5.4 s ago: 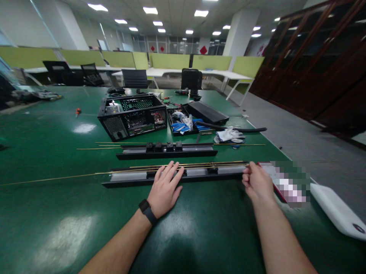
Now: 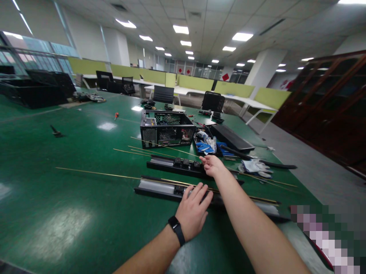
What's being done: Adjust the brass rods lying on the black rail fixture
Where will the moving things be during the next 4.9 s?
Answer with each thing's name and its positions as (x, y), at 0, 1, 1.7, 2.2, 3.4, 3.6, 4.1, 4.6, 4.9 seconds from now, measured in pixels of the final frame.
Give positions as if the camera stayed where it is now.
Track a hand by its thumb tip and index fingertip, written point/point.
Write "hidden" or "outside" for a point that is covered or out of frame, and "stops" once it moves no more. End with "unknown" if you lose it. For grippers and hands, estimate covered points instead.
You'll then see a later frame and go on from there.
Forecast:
long thin brass rod: (167, 181) (167, 181) (167, 181) (166, 183) (202, 190) (203, 190) (213, 191) (225, 193) (236, 195)

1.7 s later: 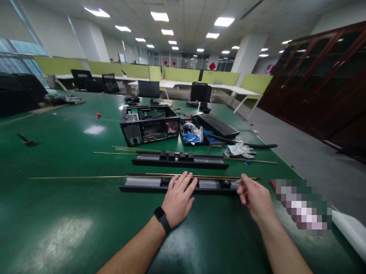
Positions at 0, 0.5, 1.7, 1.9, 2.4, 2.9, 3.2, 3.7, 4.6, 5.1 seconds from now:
long thin brass rod: (148, 177) (148, 177) (185, 178) (186, 178) (195, 177) (207, 178) (217, 177) (228, 177) (216, 176) (207, 176)
right hand: (242, 175)/(238, 182) (236, 177)/(235, 183) (264, 181)/(263, 184) (254, 176)/(251, 181) (257, 175)/(256, 182) (253, 176)/(251, 182) (256, 175)/(257, 182) (259, 176)/(262, 182) (245, 175)/(247, 182) (243, 176)/(243, 181)

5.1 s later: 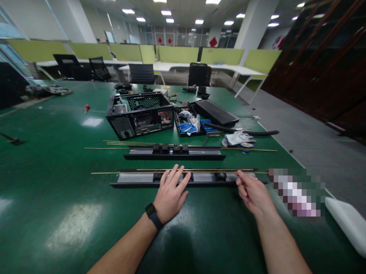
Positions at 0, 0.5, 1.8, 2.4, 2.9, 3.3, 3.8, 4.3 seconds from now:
long thin brass rod: (200, 172) (186, 172) (155, 174) (181, 172) (202, 172) (193, 173) (185, 173) (175, 173)
right hand: (239, 170)/(239, 174) (240, 170)/(238, 174) (236, 171)/(236, 177) (246, 169)/(247, 175) (250, 169)/(251, 175) (237, 171)/(239, 178) stops

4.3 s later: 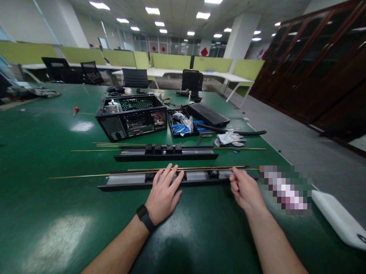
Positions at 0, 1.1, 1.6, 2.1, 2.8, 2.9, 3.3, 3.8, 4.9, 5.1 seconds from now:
long thin brass rod: (168, 172) (152, 173) (161, 171) (172, 171) (185, 170) (185, 171) (172, 171) (163, 172) (144, 173) (143, 173)
right hand: (230, 165)/(231, 173) (227, 165)/(227, 173) (237, 164)/(237, 171) (236, 164)/(236, 170) (244, 163)/(247, 167) (245, 164)/(245, 167) (235, 164)/(236, 171) (226, 166)/(226, 172) (226, 165)/(227, 171) (228, 164)/(228, 171)

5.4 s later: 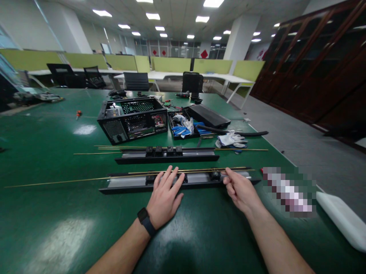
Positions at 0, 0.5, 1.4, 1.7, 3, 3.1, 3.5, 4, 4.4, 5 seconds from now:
long thin brass rod: (137, 176) (131, 176) (141, 176) (142, 176) (177, 173) (177, 173) (195, 172) (210, 171) (203, 172) (184, 173)
right hand: (227, 167)/(227, 175) (228, 167)/(228, 174) (241, 166)/(241, 171) (231, 166)/(233, 172) (240, 166)/(240, 172) (233, 167)/(233, 173) (241, 167)/(240, 171) (242, 166)/(242, 171) (235, 167)/(236, 174) (229, 168)/(232, 175)

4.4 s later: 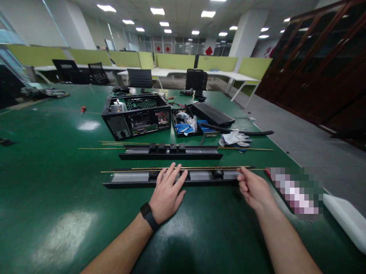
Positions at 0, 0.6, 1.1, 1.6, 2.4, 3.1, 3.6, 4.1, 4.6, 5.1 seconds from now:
long thin brass rod: (206, 170) (186, 170) (170, 171) (164, 171) (153, 171) (139, 172) (142, 172) (155, 172) (168, 171) (181, 170)
right hand: (239, 165)/(240, 172) (233, 167)/(235, 174) (229, 166)/(231, 173) (233, 165)/(233, 172) (231, 166)/(232, 173) (229, 167)/(230, 172) (245, 167)/(243, 170) (248, 167)/(247, 170) (244, 165)/(245, 170) unknown

